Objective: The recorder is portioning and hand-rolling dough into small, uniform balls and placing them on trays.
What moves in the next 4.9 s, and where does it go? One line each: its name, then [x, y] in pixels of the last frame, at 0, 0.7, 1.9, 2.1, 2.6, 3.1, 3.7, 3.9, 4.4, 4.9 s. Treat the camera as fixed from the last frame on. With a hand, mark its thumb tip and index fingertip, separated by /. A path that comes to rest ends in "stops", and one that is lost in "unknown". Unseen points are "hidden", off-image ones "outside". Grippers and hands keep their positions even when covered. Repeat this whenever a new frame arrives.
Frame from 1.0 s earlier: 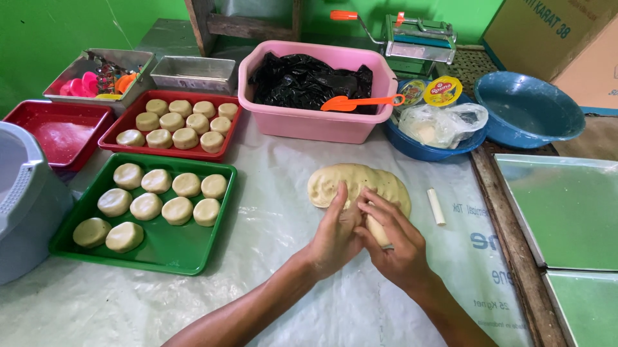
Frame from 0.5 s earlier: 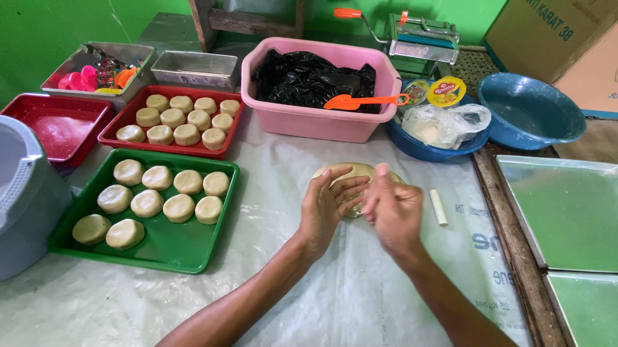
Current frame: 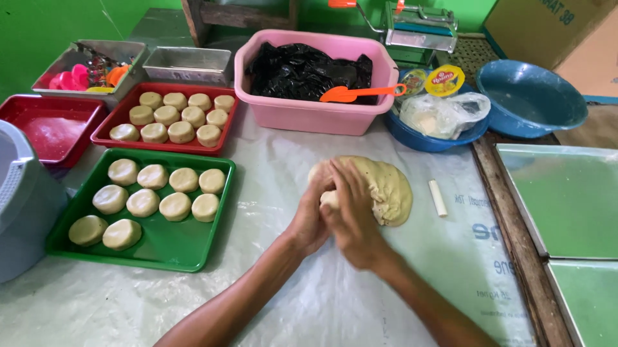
small dough ball: [329, 200] [331, 213] [336, 225] [335, 221] [332, 216] [332, 216] [332, 222] [336, 226] stops
left hand: [319, 173]/[348, 176] [340, 195]/[342, 199] [346, 188]/[353, 206] [343, 190]/[350, 195] [335, 200]/[340, 185] [337, 206]/[342, 189] [345, 194]/[349, 205] [347, 189]/[354, 209] [345, 187]/[350, 211] [340, 189]/[345, 207]
right hand: [324, 206]/[329, 166] [384, 221]/[386, 212] [344, 213]/[345, 205] [348, 209]/[342, 200] [401, 175]/[392, 164] [377, 204]/[382, 193] [369, 192]/[364, 187] [353, 203]/[348, 201] [347, 214]/[343, 195] [352, 210]/[352, 186]

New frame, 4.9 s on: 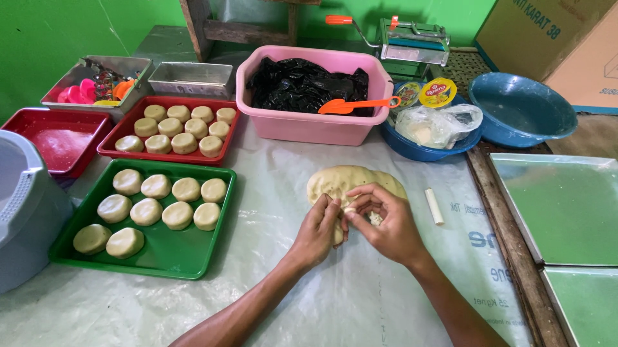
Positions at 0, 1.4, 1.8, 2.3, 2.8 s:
small dough ball: [337, 232] [327, 223] [343, 224] [378, 223] [331, 228]
left hand: [336, 197]/[341, 214] [323, 204]/[335, 196] [296, 181]/[342, 198] [320, 189]/[358, 196] [321, 194]/[350, 193]
right hand: [348, 217]/[348, 194] [360, 193]/[362, 179] [330, 217]/[324, 206] [381, 187]/[369, 226] [344, 232]/[324, 217]

